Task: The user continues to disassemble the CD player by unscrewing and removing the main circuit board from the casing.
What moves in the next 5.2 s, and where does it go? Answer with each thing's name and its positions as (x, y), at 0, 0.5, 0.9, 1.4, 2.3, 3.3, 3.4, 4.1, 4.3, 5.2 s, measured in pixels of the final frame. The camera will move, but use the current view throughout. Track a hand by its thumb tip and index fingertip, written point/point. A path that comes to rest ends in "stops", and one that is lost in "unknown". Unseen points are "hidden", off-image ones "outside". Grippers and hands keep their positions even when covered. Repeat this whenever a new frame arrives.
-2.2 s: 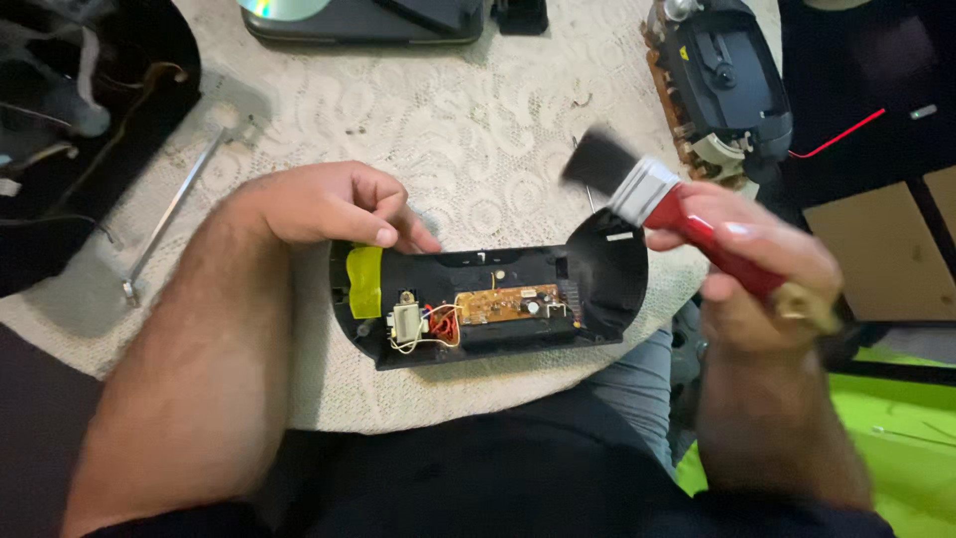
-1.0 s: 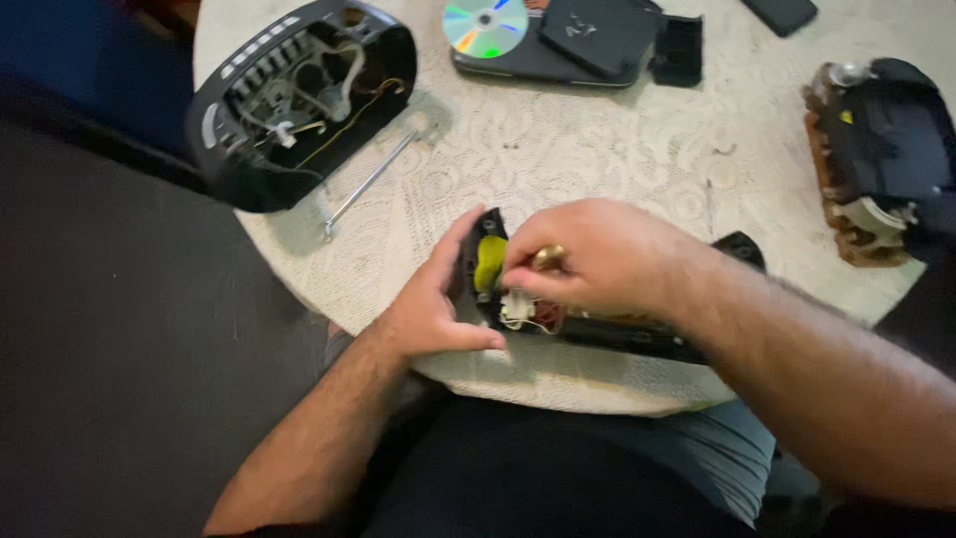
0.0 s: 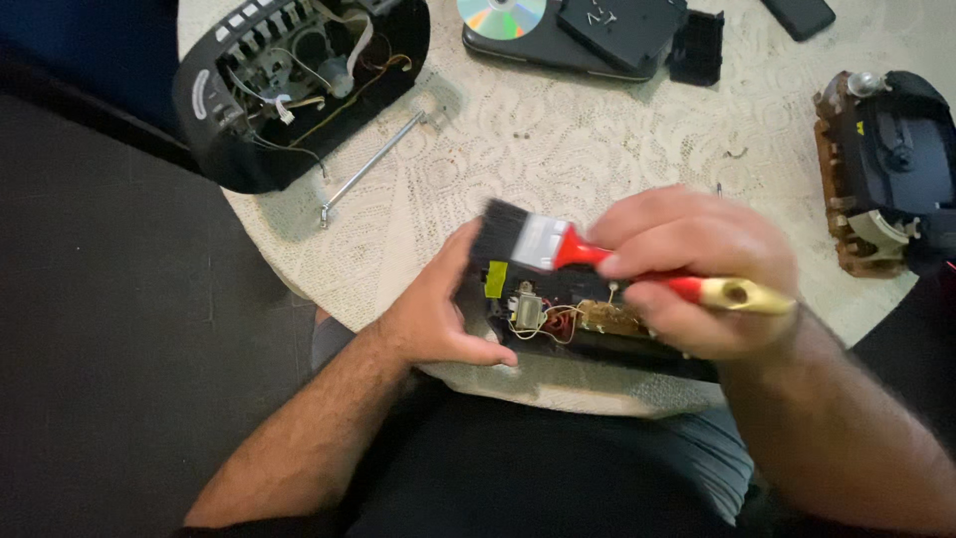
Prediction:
red-handled paintbrush: (605, 263) (600, 288) (590, 292) (571, 307) (589, 306) (637, 294) (632, 300) (824, 321) (788, 359) (707, 307)
black plastic casing with circuit board and yellow tape: (612, 318) (614, 333) (610, 340) (607, 342) (602, 331) (609, 322) (605, 325) (625, 335) (620, 331) (617, 331)
left hand: (506, 360)/(483, 222) (526, 382)/(504, 245) (526, 390)/(507, 247) (524, 381)/(512, 240) (520, 376)/(511, 239) (517, 373)/(508, 231) (511, 381)/(506, 237) (527, 383)/(514, 262) (529, 375)/(530, 244) (526, 374)/(520, 240)
right hand: (627, 290)/(611, 274) (574, 276)/(597, 297) (571, 313)/(581, 303) (552, 316)/(562, 327) (598, 326)/(599, 339) (656, 317)/(633, 319) (649, 318)/(625, 322) (843, 363)/(860, 332) (819, 413)/(803, 376) (704, 317)/(696, 311)

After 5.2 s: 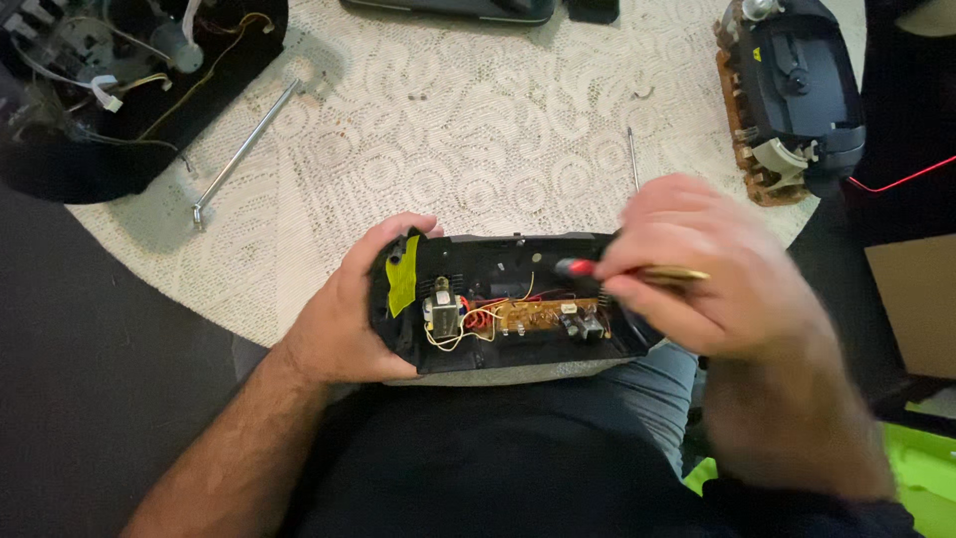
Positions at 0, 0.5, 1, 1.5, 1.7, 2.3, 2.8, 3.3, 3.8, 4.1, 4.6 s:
red-handled paintbrush: (612, 271) (583, 252) (606, 266) (713, 317) (593, 366) (517, 354) (588, 302) (583, 289) (740, 243) (807, 189) (741, 179)
black plastic casing with circuit board and yellow tape: (533, 305) (531, 302) (532, 303) (522, 277) (526, 280) (516, 285) (524, 282) (525, 281) (529, 288) (531, 291) (537, 297)
left hand: (447, 365)/(417, 223) (444, 363)/(410, 217) (442, 359)/(404, 214) (440, 340)/(374, 184) (440, 342)/(377, 185) (440, 348)/(385, 192) (437, 349)/(384, 191) (437, 345)/(383, 188) (440, 351)/(390, 197) (434, 367)/(392, 194) (436, 367)/(405, 206)
right hand: (610, 283)/(604, 276) (572, 277)/(574, 261) (600, 278)/(604, 279) (750, 359)/(733, 330) (628, 416)/(601, 381) (517, 391)/(512, 376) (600, 316)/(590, 316) (611, 310)/(594, 300) (808, 255)/(773, 226) (843, 240)/(846, 211) (738, 222)/(754, 197)

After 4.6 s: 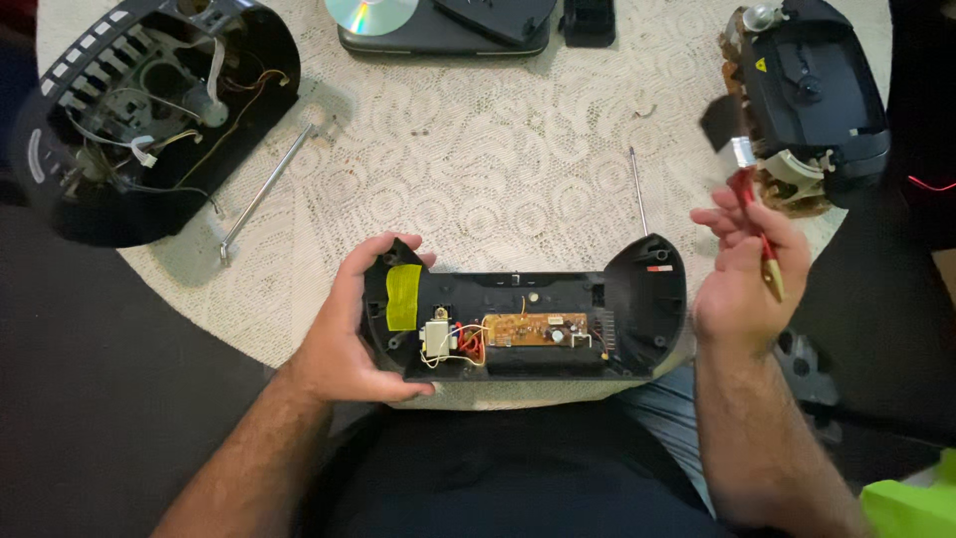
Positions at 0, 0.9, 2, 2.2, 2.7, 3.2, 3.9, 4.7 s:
red-handled paintbrush: (744, 194) (706, 230) (688, 214) (683, 215) (739, 201) outside (702, 217) (770, 212)
black plastic casing with circuit board and yellow tape: (526, 323) (573, 356) (567, 331) (558, 328) (521, 304) (273, 209) (348, 217) (542, 306)
left hand: (428, 392)/(394, 239) (452, 456)/(397, 361) (447, 405)/(397, 295) (438, 400)/(386, 288) (429, 373)/(380, 240) (192, 338)/(159, 216) (283, 324)/(173, 199) (469, 375)/(421, 250)
right hand: (745, 238)/(758, 212) (728, 311)/(717, 262) (721, 280)/(698, 235) (729, 309)/(697, 236) (790, 295)/(749, 226) outside (680, 277)/(687, 231) (740, 288)/(773, 233)

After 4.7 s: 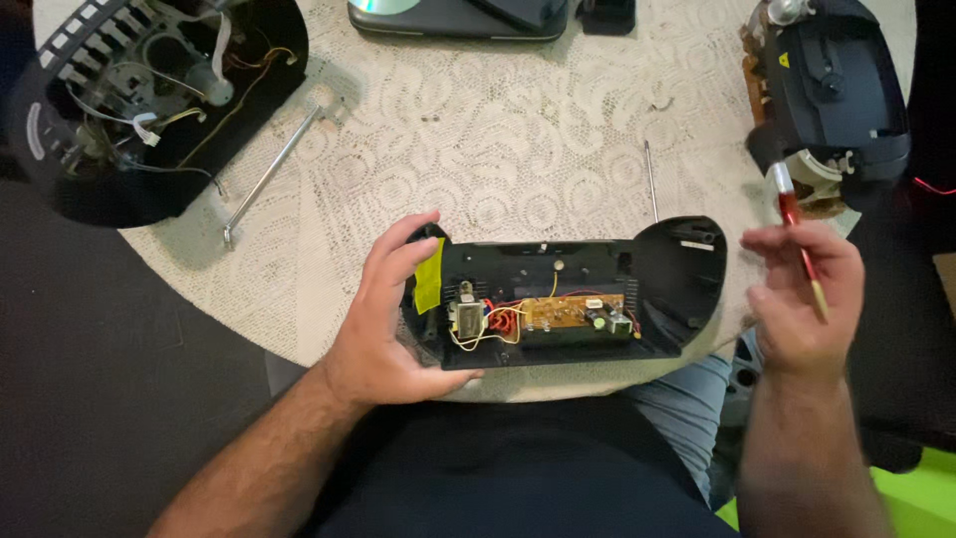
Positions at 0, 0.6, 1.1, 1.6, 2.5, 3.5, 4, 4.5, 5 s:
red-handled paintbrush: (789, 214) (663, 314) (585, 328) (687, 318) (654, 323) (522, 305) (519, 318) (826, 173) (758, 272)
black plastic casing with circuit board and yellow tape: (560, 303) (548, 318) (545, 316) (547, 317) (545, 319) (543, 328) (547, 330) (543, 329) (562, 327)
left hand: (482, 370)/(439, 242) (467, 394)/(418, 265) (466, 386)/(421, 262) (468, 384)/(421, 263) (468, 387)/(424, 274) (471, 390)/(410, 245) (471, 386)/(420, 240) (464, 402)/(407, 259) (468, 355)/(408, 292)
right hand: (754, 289)/(791, 236) (695, 372)/(680, 326) (610, 375)/(580, 344) (692, 336)/(686, 328) (666, 339)/(651, 332) (517, 315)/(512, 312) (522, 351)/(509, 335) (812, 239)/(803, 216) (773, 397)/(750, 314)

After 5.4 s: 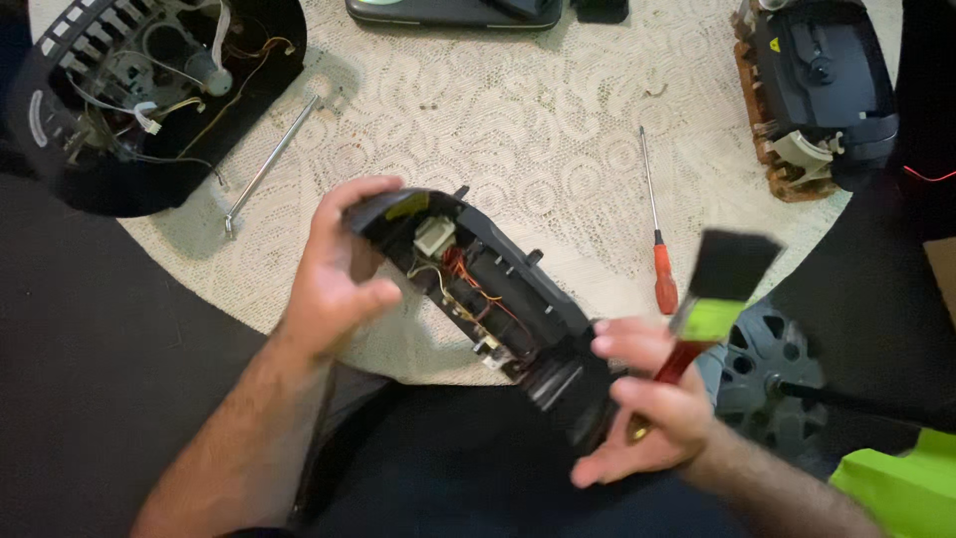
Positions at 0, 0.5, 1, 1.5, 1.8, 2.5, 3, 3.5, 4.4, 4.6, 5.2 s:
red-handled paintbrush: (692, 341) (652, 332) (654, 243) (621, 295) (600, 300) (638, 332) (599, 240) (602, 250) (618, 193) (629, 193) (676, 158)
left hand: (397, 294)/(390, 189) (459, 133)/(471, 136) (432, 143)/(461, 133) (437, 136)/(465, 135) (436, 136)/(463, 137) (438, 142)/(464, 142) stops
right hand: (578, 479)/(623, 385) (669, 436)/(637, 388) (663, 269)/(655, 233) (616, 354)/(612, 294) (594, 310)/(598, 325) (631, 351)/(625, 355) (579, 242)/(586, 234) (590, 264)/(596, 254) (615, 224)/(607, 183) (623, 197)/(607, 192) (673, 157)/(668, 157)

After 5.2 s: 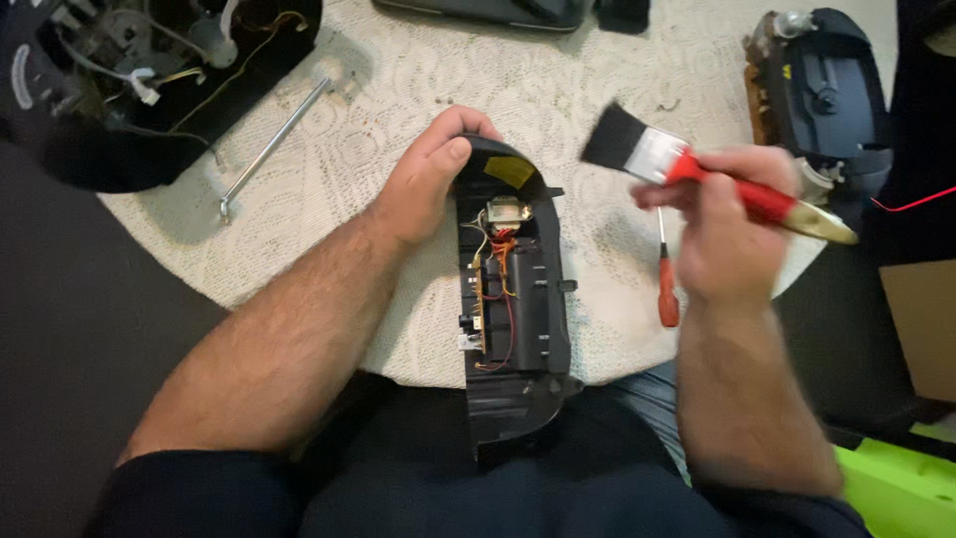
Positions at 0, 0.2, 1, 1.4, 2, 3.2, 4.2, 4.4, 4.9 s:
red-handled paintbrush: (702, 175) (682, 201) (704, 484) (692, 422) (653, 355) (879, 420) (858, 431) (942, 466) (895, 530)
black plastic casing with circuit board and yellow tape: (511, 296) (508, 298) (512, 294) (512, 288) (513, 271) (546, 264) (563, 275) (643, 217) (640, 287)
left hand: (467, 144)/(492, 146) (474, 148)/(505, 146) (469, 140)/(504, 148) (468, 139)/(499, 146) (434, 106)/(485, 120) (544, 346)/(600, 235) (558, 370)/(618, 200) (559, 357)/(668, 285) (554, 272)/(720, 218)
right hand: (698, 173)/(696, 173) (690, 182)/(677, 190) (696, 520)/(678, 487) (669, 432)/(681, 428) (517, 428)/(611, 398) outside/(908, 446) (834, 469)/(824, 413) (933, 510)/(955, 460) outside/(823, 522)

